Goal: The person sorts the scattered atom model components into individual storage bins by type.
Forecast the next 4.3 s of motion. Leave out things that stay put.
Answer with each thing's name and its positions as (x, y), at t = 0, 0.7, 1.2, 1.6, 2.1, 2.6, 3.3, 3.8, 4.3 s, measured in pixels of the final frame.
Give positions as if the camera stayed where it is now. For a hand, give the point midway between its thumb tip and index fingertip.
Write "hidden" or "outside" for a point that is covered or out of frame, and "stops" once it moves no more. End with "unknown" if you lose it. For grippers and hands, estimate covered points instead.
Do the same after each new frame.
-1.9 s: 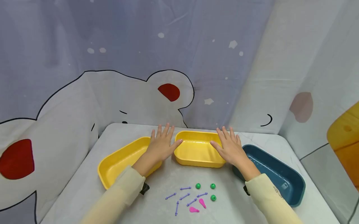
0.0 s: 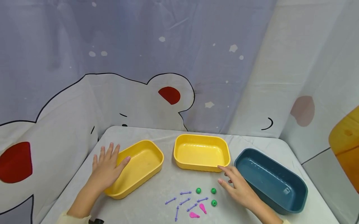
green atom ball: (213, 191) (213, 191) (213, 191) (213, 191) (214, 191) (211, 186) (198, 178) (186, 173) (173, 168)
left hand: (123, 150) (116, 158) unknown
right hand: (215, 173) (211, 182) (210, 187) (209, 190) (209, 190) (208, 186) (195, 177) (184, 173) (172, 168)

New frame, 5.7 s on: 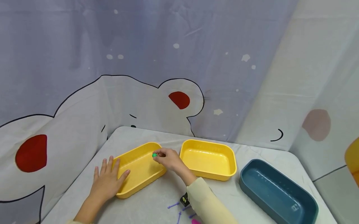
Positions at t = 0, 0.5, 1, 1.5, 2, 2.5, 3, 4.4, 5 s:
green atom ball: (154, 155) (151, 152) (149, 153) (126, 163) (126, 163) (126, 163) hidden hidden hidden
right hand: (152, 156) (150, 153) (149, 152) (154, 153) (171, 159) (184, 169) (192, 176) (199, 194) (198, 196)

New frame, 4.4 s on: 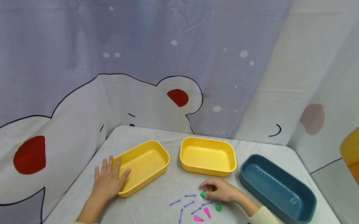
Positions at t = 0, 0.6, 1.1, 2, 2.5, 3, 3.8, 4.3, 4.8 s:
green atom ball: (203, 194) (203, 194) (203, 191) (190, 177) (182, 170) (174, 162) (160, 153) (154, 149) (152, 148)
right hand: (200, 190) (199, 193) (199, 191) (187, 177) (179, 170) (171, 163) (157, 154) (152, 150) (150, 148)

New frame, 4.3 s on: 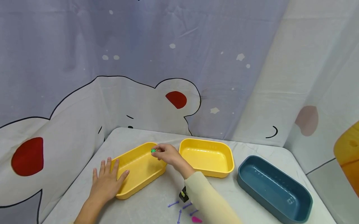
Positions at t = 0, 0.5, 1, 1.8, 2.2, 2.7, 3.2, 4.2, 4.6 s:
green atom ball: (153, 151) (151, 149) (121, 169) stops
right hand: (150, 151) (149, 150) (150, 147) (161, 156) (170, 162) (181, 171) (191, 180) (209, 194) (212, 200)

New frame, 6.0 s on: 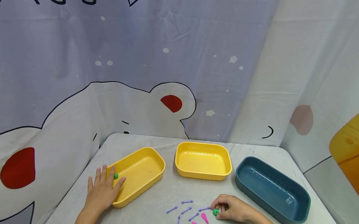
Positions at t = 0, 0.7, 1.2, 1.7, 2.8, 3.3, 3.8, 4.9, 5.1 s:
green atom ball: (215, 212) (215, 206) (211, 199) (202, 192) (177, 177) (170, 170) (164, 165) (150, 157) (149, 155)
right hand: (212, 210) (211, 206) (207, 199) (198, 192) (174, 176) (168, 169) (162, 164) (149, 154) (148, 153)

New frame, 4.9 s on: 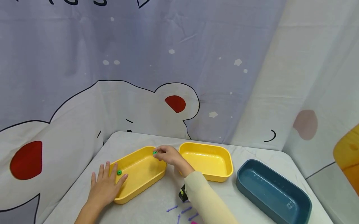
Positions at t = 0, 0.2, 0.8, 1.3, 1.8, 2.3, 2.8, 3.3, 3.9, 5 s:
green atom ball: (155, 152) (154, 150) (127, 167) stops
right hand: (152, 153) (151, 151) (156, 152) (168, 161) (185, 174) (197, 182) (205, 192) (206, 199) (207, 205) (206, 208)

